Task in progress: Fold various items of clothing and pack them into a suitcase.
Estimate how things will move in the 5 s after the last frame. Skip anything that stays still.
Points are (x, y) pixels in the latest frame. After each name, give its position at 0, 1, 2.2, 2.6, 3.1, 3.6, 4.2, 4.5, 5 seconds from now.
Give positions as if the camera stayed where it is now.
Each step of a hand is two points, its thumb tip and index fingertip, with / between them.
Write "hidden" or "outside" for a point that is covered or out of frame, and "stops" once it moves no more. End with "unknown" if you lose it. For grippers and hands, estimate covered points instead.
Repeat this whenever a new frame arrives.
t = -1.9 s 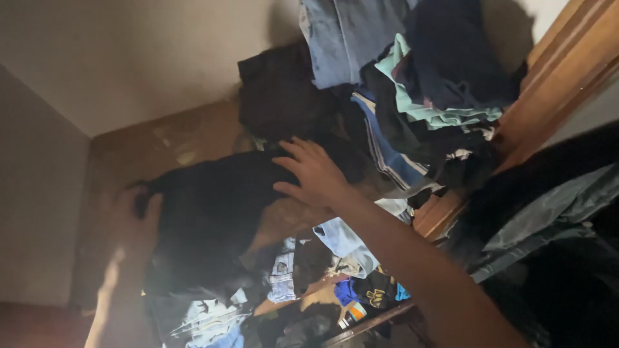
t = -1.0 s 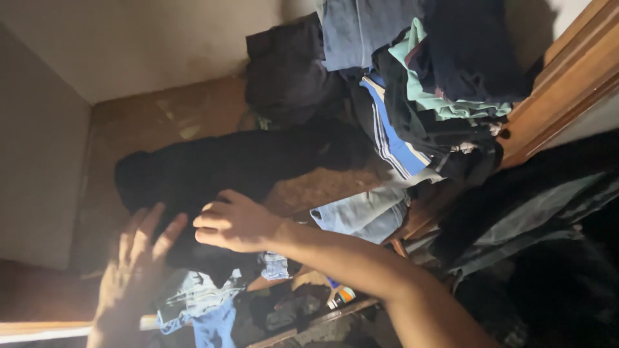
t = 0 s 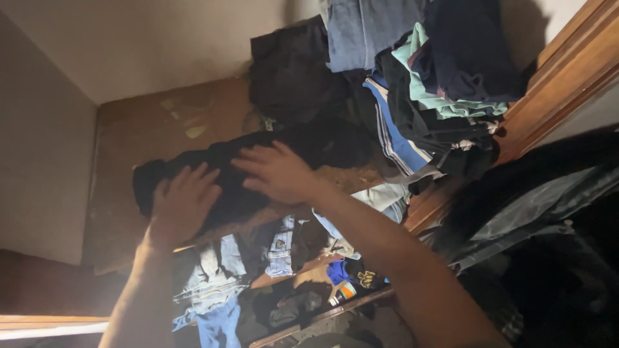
left hand: (214, 201)/(216, 185) (140, 174)/(115, 175) (141, 174)/(119, 167) (138, 174)/(119, 169) (138, 173)/(122, 165) (138, 170)/(124, 161) (141, 173)/(123, 166) stops
right hand: (248, 190)/(236, 164) (307, 140)/(316, 130) (341, 115)/(337, 107) (289, 169)/(284, 145) (273, 169)/(269, 141) (273, 168)/(270, 140) (275, 169)/(270, 141) (274, 168)/(271, 141) (292, 137)/(292, 124)

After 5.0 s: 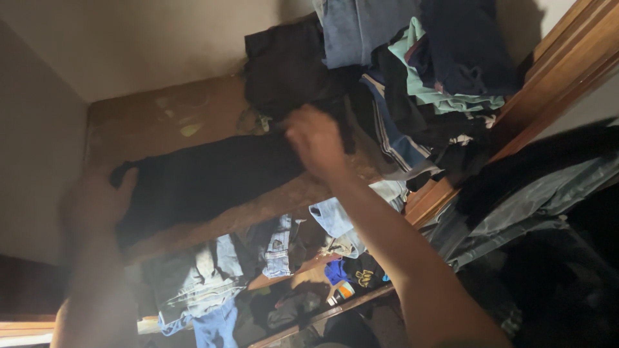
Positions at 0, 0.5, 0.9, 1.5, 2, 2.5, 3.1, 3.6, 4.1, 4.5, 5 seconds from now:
black pants: (222, 176) (225, 176) (194, 188) (196, 184) (258, 166) (212, 189) (224, 181) (216, 179) (216, 180) (219, 174) (226, 163)
left hand: (134, 173)/(116, 164) (134, 173)/(116, 166) (137, 171)/(120, 163) (136, 175)/(119, 166) (176, 181)/(163, 158) (157, 185)/(153, 172) (219, 168)/(203, 142) (211, 192)/(191, 155) (202, 173)/(179, 142) (206, 178)/(184, 143) (213, 167)/(174, 124)
right hand: (290, 135)/(289, 122) (315, 127)/(328, 111) (199, 164)/(204, 128) (257, 159)/(269, 143) (328, 125)/(336, 102) (181, 150)/(184, 128) (221, 196)/(216, 150) (224, 202)/(220, 144) (224, 203)/(218, 143) (236, 153)/(258, 117) (241, 153)/(248, 121)

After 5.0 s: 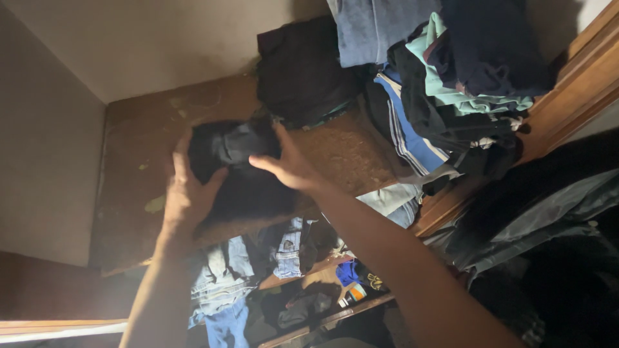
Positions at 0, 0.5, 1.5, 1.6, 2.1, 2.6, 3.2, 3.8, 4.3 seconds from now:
black pants: (237, 169) (207, 134) (303, 65) stops
left hand: (225, 173)/(185, 131) (204, 169)/(207, 141) (336, 79)/(326, 57) (335, 81)/(325, 53) (258, 158)/(250, 140) (251, 164)/(248, 143) (252, 162)/(249, 143) (254, 161)/(252, 143) (255, 161)/(254, 143)
right hand: (253, 159)/(259, 126) (212, 155)/(197, 111) (305, 165)/(308, 144) (308, 164)/(310, 144) (307, 167)/(311, 149) stops

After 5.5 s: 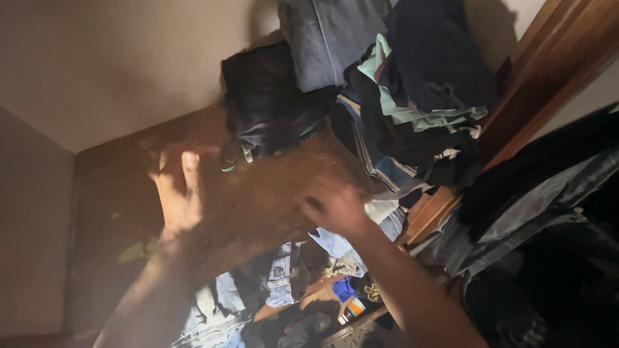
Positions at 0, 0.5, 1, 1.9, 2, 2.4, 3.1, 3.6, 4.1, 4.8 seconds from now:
green striped garment: hidden hidden outside (567, 285) (514, 276) (435, 293) (330, 271) (348, 293) (349, 291) (354, 279)
left hand: (193, 152)/(208, 151) (434, 277)/(431, 255) (586, 341)/(588, 323) (444, 241)/(453, 246) (410, 232)/(416, 227) (416, 299)/(419, 255) (282, 262)/(280, 258) (336, 282)/(339, 253) (319, 289)/(359, 270) (343, 299)/(361, 270)
right hand: (301, 201)/(301, 195) (455, 262)/(459, 258) (532, 347)/(541, 346) outside (593, 267)/(579, 263) (429, 345)/(414, 253) (371, 252)/(368, 237) (363, 267)/(353, 254) (356, 252)/(345, 254) (349, 275)/(344, 256)

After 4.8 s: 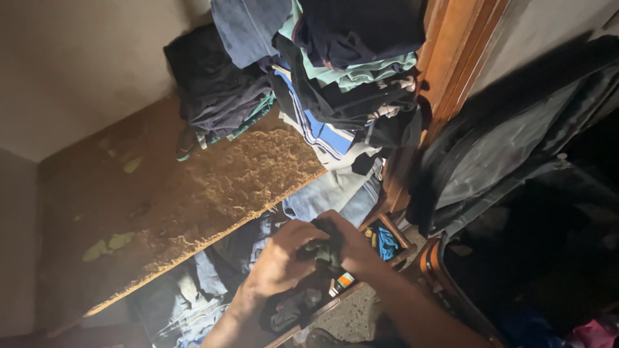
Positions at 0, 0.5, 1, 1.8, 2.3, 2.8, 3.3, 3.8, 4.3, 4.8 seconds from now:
green striped garment: (322, 247) (323, 245) (330, 275) (324, 277) stops
gray garment: hidden hidden hidden hidden hidden hidden hidden (512, 211) (579, 231) (390, 248)
left hand: (313, 269)/(325, 238) (315, 258)/(318, 228) (319, 283)/(323, 254) (368, 232)/(368, 222) (443, 235)/(447, 226) (500, 250)/(503, 238) (513, 251)/(515, 238) (506, 240)/(511, 224) (571, 262)/(576, 175) (355, 245)/(357, 217)
right hand: (318, 245)/(314, 227) (330, 240)/(325, 224) (322, 253)/(325, 240) (369, 231)/(372, 225) (504, 211)/(507, 210) (500, 252)/(506, 237) (482, 247)/(481, 237) (519, 222)/(521, 221) (616, 227)/(614, 212) (421, 251)/(413, 206)

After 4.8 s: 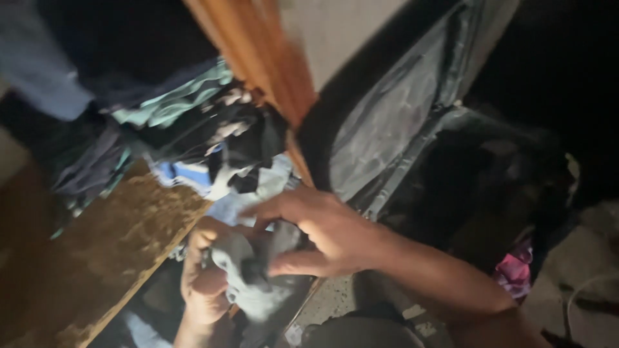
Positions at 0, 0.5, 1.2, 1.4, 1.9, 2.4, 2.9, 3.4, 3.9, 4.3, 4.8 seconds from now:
gray garment: (256, 271) (152, 314) outside outside (72, 321) (87, 299) (86, 298) (86, 298) (61, 307) (52, 307) (66, 325)
left hand: (229, 277)/(230, 243) (82, 347)/(21, 339) outside outside outside (38, 296)/(22, 291) (53, 295)/(20, 282) (42, 296)/(15, 286) outside outside outside
right hand: (273, 271)/(257, 224) (179, 265)/(181, 245) (154, 323)/(133, 282) (130, 285)/(130, 259) (78, 277)/(51, 260) (98, 279)/(85, 257) (80, 284)/(63, 259) (84, 281)/(65, 255) (146, 281)/(118, 244) (153, 267)/(125, 263) (129, 270)/(117, 263)

